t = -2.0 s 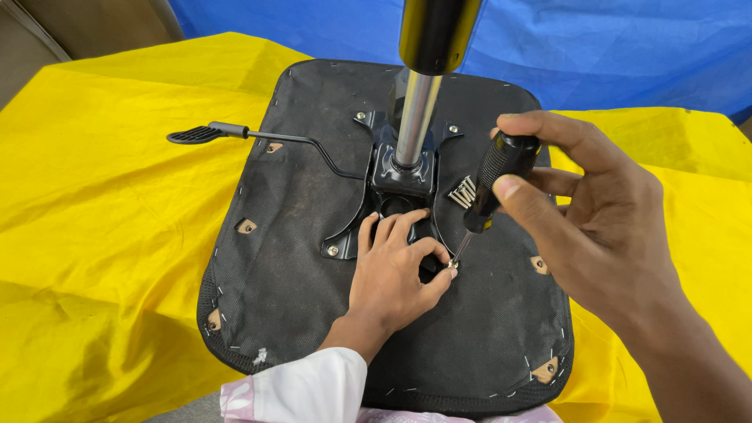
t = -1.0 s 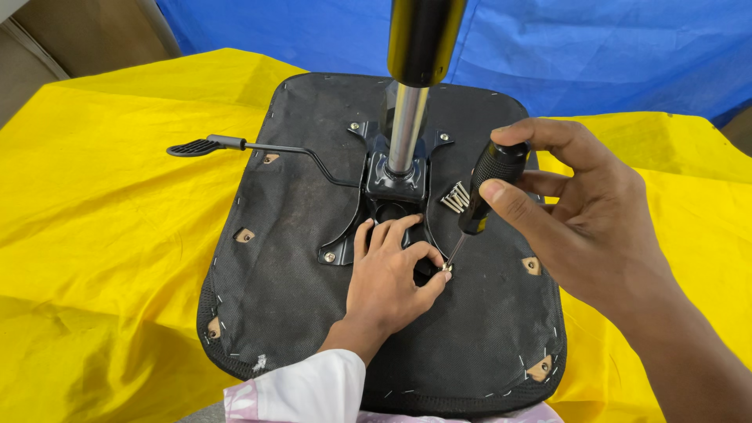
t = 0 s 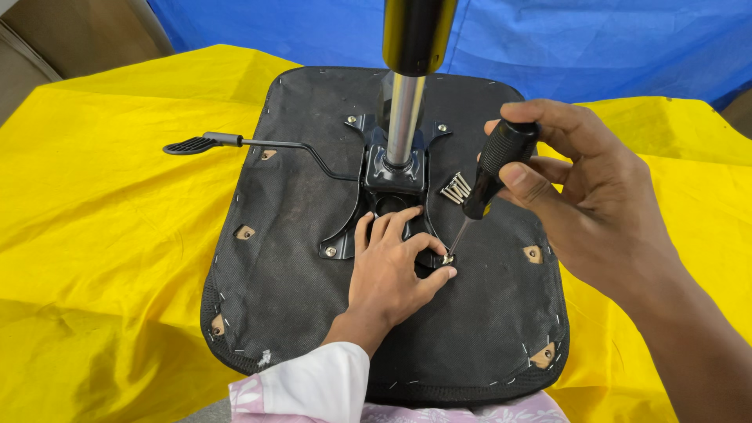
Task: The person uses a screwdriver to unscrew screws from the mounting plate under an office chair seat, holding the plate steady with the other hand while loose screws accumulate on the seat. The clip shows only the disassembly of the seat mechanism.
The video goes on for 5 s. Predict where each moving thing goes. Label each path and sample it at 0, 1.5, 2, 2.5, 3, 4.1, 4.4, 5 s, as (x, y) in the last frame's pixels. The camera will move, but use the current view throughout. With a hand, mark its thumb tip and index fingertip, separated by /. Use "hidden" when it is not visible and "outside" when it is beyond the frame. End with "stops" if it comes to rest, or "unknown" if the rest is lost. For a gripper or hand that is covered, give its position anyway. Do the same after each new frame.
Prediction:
right hand: (506, 174)/(506, 117) (509, 183)/(499, 135) (518, 182)/(519, 125) (511, 192)/(499, 132) (504, 196)/(500, 126) (514, 188)/(506, 128) (507, 192)/(512, 147) (511, 188)/(515, 148)

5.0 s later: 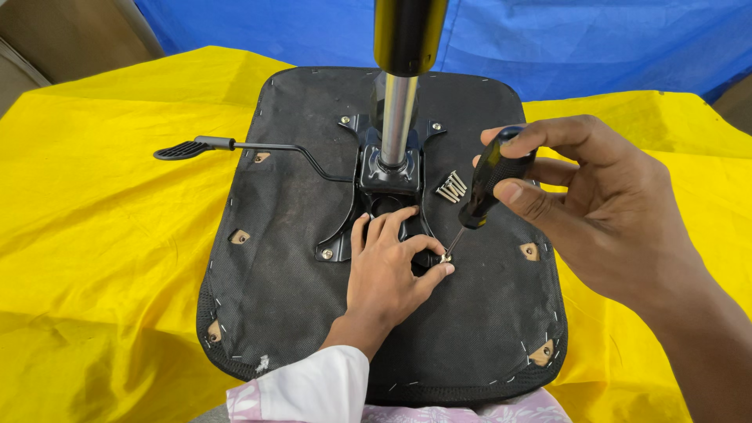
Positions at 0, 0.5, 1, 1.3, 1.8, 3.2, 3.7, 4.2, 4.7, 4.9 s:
right hand: (506, 190)/(510, 150) (503, 194)/(504, 149) (504, 194)/(514, 147) (517, 192)/(506, 140) (509, 192)/(504, 130) (513, 195)/(499, 140) (509, 197)/(501, 144) (513, 193)/(497, 140) (512, 190)/(501, 142) (493, 201)/(502, 147)

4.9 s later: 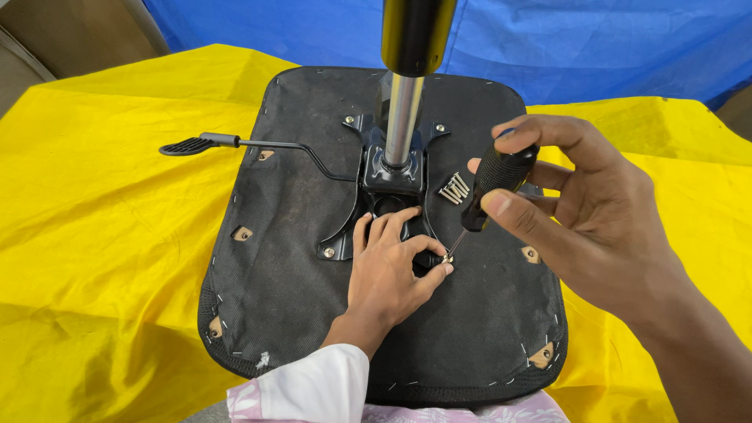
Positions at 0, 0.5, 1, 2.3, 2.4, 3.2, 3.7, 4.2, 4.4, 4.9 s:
right hand: (496, 199)/(506, 145) (504, 198)/(502, 140) (518, 185)/(508, 138) (521, 178)/(515, 132) (509, 187)/(519, 143) (507, 190)/(505, 130) (504, 188)/(509, 133) (499, 192)/(512, 138) (501, 184)/(504, 124) (503, 182)/(516, 128)

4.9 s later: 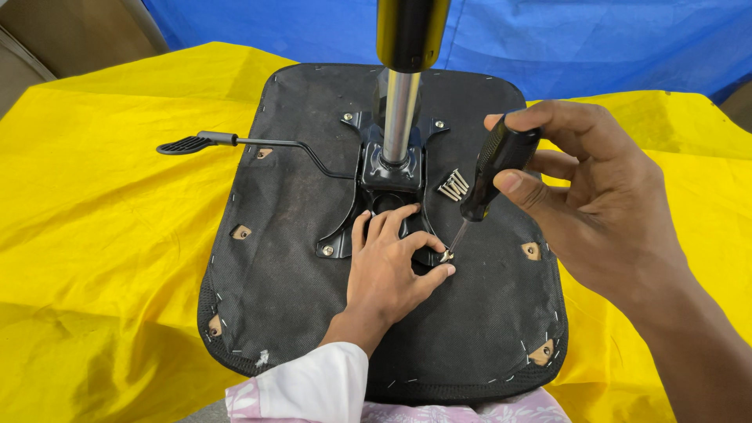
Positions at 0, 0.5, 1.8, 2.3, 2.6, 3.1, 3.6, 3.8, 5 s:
black-handled screwdriver: (486, 188) (493, 192) (494, 187) (499, 189) (501, 189) (538, 180) (504, 227) (489, 246) (487, 258)
silver screw: (447, 257) (444, 257) (447, 257) (444, 253) (444, 254) (439, 251) (427, 236) (427, 237) (464, 219)
left hand: (450, 271)/(437, 253) (450, 272)/(436, 256) (449, 271)/(436, 261) (449, 270)/(435, 258) (448, 269)/(434, 257) (445, 260)/(434, 252) (432, 242)/(430, 238) (434, 244)/(425, 238) (470, 222)/(466, 223)
right hand: (500, 179)/(513, 124) (506, 189)/(525, 129) (509, 184)/(529, 129) (511, 192)/(531, 139) (524, 192)/(540, 137) (556, 177)/(609, 110) (504, 183)/(536, 151) (481, 200)/(508, 174) (470, 237)/(477, 228)

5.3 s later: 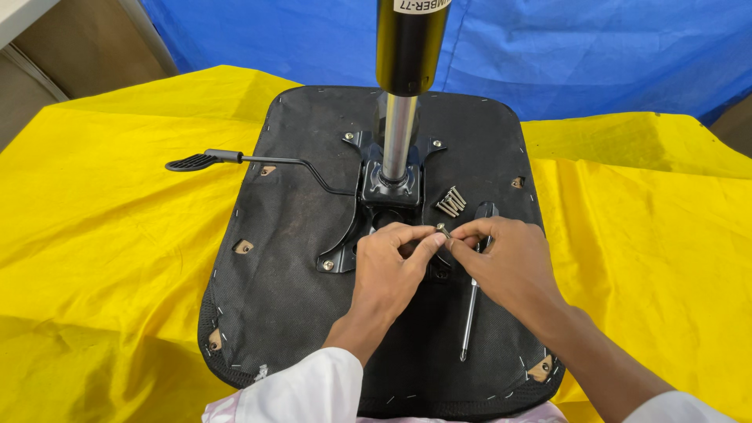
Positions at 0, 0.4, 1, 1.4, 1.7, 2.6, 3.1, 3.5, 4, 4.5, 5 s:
black-handled screwdriver: (477, 268) (477, 268) (477, 268) (480, 271) (463, 244) (317, 201) (292, 209) (281, 206) (284, 211) (279, 212) (289, 214)
left hand: (440, 238)/(435, 230) (392, 258)/(383, 238) (370, 276)/(333, 244) (352, 280)/(332, 244) (341, 281)/(318, 250) (327, 283)/(319, 261) (326, 280)/(316, 261) (322, 279)/(312, 254) stops
right hand: (449, 243)/(455, 239) (455, 232)/(454, 229) (471, 240)/(517, 211) (471, 249)/(495, 226) (462, 225)/(475, 189) (314, 211)/(330, 124) (291, 222)/(295, 137) (259, 202)/(287, 139) (270, 202)/(293, 149) (268, 199)/(290, 153) (284, 203)/(307, 162)

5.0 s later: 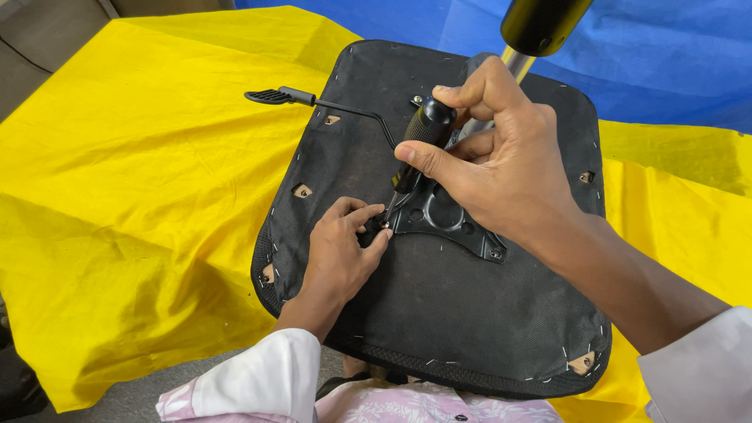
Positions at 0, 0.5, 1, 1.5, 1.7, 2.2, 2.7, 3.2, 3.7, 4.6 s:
black-handled screwdriver: (417, 156) (410, 159) (392, 155) (384, 156) (387, 156) (383, 165) (398, 159) (403, 154) (398, 159) (404, 157)
left hand: (387, 234)/(381, 207) (387, 234)/(381, 206) (387, 234)/(380, 206) (390, 234)/(380, 213) (390, 234)/(382, 211) (392, 234)/(381, 214) (393, 234)/(383, 201) (398, 241)/(383, 204) (402, 241)/(381, 200) (400, 241)/(380, 223)
right hand: (408, 145)/(446, 105) (407, 158)/(437, 116) (397, 149)/(403, 91) (369, 142)/(379, 89) (373, 142)/(380, 89) (377, 164)/(369, 112) (385, 141)/(381, 96) (393, 136)/(390, 89) (382, 139)/(376, 96) (395, 144)/(394, 85)

